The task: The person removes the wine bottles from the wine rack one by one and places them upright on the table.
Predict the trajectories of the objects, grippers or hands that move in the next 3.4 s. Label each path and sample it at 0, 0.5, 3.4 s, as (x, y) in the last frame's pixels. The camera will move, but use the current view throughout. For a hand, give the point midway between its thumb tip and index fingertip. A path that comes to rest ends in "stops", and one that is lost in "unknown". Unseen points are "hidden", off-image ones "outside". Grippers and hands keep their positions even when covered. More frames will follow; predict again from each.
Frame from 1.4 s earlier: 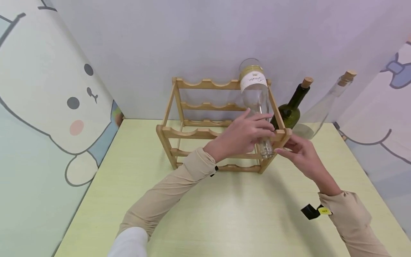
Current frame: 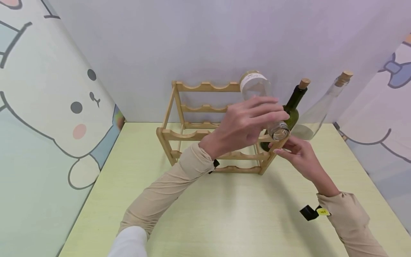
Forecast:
clear uncorked glass bottle with white and gold label: (259, 93) (265, 108) (277, 137)
left hand: (277, 114) (282, 108) (311, 88)

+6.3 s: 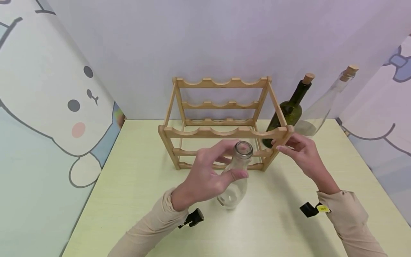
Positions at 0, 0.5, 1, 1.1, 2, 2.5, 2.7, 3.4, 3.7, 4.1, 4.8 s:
left hand: (248, 164) (245, 166) (246, 168) (246, 168) (224, 158) (195, 149) (183, 149) (157, 145) (155, 141) (161, 133) (164, 132)
right hand: (280, 141) (280, 142) (280, 142) (280, 142) (280, 142) (286, 143) (291, 145) (280, 156) (272, 162) (260, 168) (232, 176)

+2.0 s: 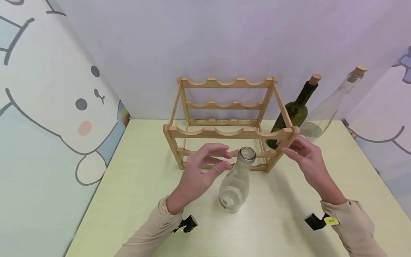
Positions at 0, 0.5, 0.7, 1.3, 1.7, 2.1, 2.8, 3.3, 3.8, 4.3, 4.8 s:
clear uncorked glass bottle with white and gold label: (236, 184) (236, 184) (236, 184) (236, 184) (236, 184) (236, 184) (235, 183) (236, 182) (244, 179) (258, 176) (277, 171)
left hand: (229, 158) (200, 149) (187, 149) (162, 145) (160, 141) (165, 132) (169, 132) stops
right hand: (286, 143) (291, 144) (297, 146) (285, 158) (278, 163) (265, 169) (236, 177) (232, 183) (240, 180) (257, 177) (279, 170)

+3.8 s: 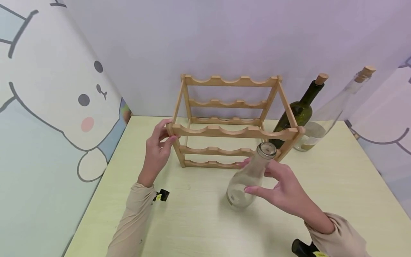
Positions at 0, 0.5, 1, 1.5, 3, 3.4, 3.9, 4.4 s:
clear uncorked glass bottle with white and gold label: (249, 179) (263, 176) (283, 172) (306, 170) (344, 157) (348, 153) (353, 148) (355, 142)
right hand: (245, 180) (263, 177) (285, 171) (311, 167) (359, 145) (362, 140) (367, 133) (374, 123)

